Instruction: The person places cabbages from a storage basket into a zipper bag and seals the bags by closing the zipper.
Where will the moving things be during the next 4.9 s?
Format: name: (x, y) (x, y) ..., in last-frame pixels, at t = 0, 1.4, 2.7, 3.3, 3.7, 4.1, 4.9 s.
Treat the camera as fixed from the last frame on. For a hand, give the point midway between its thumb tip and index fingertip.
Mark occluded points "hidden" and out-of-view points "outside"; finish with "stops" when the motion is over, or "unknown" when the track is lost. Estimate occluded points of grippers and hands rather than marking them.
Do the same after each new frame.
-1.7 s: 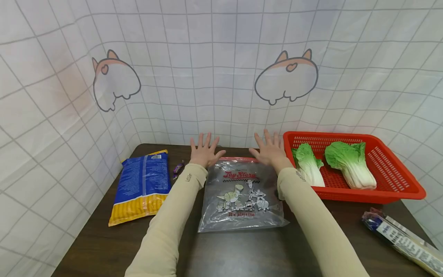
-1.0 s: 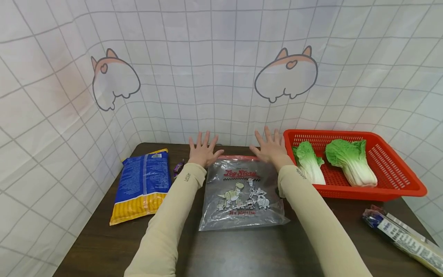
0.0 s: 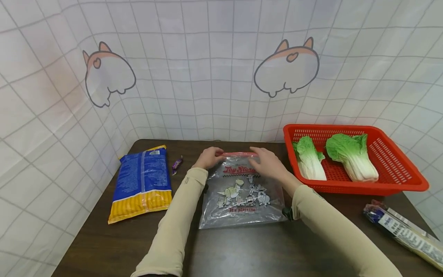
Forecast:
clear Toy Story zipper bag with red seal: (243, 190) (246, 200) (249, 195) (232, 141) (229, 167) (229, 163) (227, 164)
left hand: (224, 154) (228, 163) (227, 156) (238, 120) (233, 156) (232, 147) (223, 150)
right hand: (248, 153) (249, 157) (249, 161) (243, 137) (262, 168) (260, 159) (258, 159)

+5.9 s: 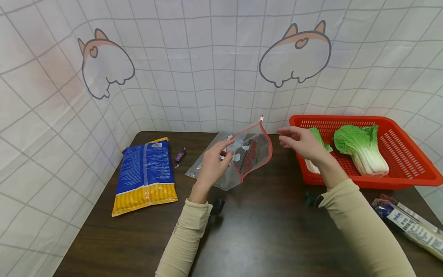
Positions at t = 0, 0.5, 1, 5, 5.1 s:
right hand: (276, 135) (314, 117) (316, 126) unknown

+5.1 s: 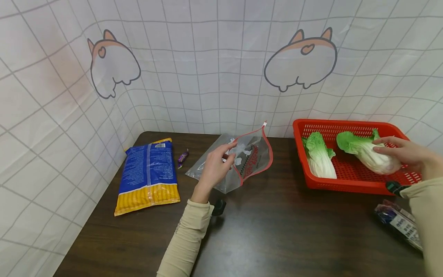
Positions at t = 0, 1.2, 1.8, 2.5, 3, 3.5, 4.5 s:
large napa cabbage: (370, 151) (331, 114) (307, 127) (291, 136) (283, 141) (272, 146) (265, 152)
right hand: (363, 145) (341, 124) (319, 141) (303, 150) (294, 152) (284, 156) (278, 161)

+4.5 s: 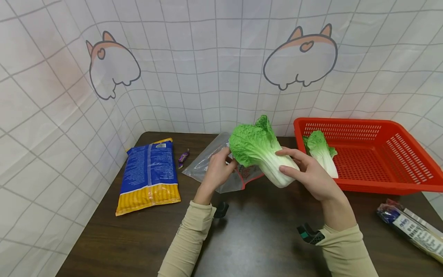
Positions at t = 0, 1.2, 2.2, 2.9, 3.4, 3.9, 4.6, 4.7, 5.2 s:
large napa cabbage: (264, 152) (270, 160) (266, 173) (265, 174) (263, 169) (262, 167) (259, 160) (259, 161) (260, 165)
right hand: (277, 161) (275, 169) (272, 185) (267, 180) (264, 169) (262, 166) (269, 164) stops

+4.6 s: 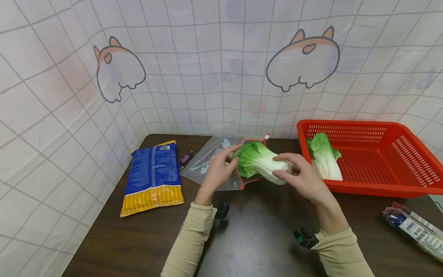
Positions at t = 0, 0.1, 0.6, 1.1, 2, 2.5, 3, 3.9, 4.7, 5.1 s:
large napa cabbage: (262, 162) (262, 162) (263, 166) (263, 164) (256, 162) (254, 162) (250, 157) (247, 155) (243, 159) (244, 163)
right hand: (271, 165) (273, 165) (273, 166) (273, 164) (265, 163) (261, 161) (261, 157) (256, 156) (251, 161) (256, 158)

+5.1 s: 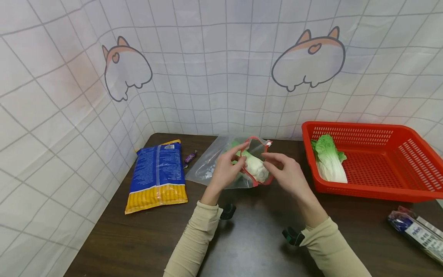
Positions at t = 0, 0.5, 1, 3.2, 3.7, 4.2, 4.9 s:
clear Toy Story zipper bag with red seal: (229, 160) (230, 160) (231, 160) (259, 142) stops
large napa cabbage: (248, 163) (250, 164) (250, 164) (251, 144) (249, 145) (245, 151) (251, 154)
right hand: (261, 158) (270, 146) (264, 144) (289, 114) (296, 113) (303, 109) (304, 107)

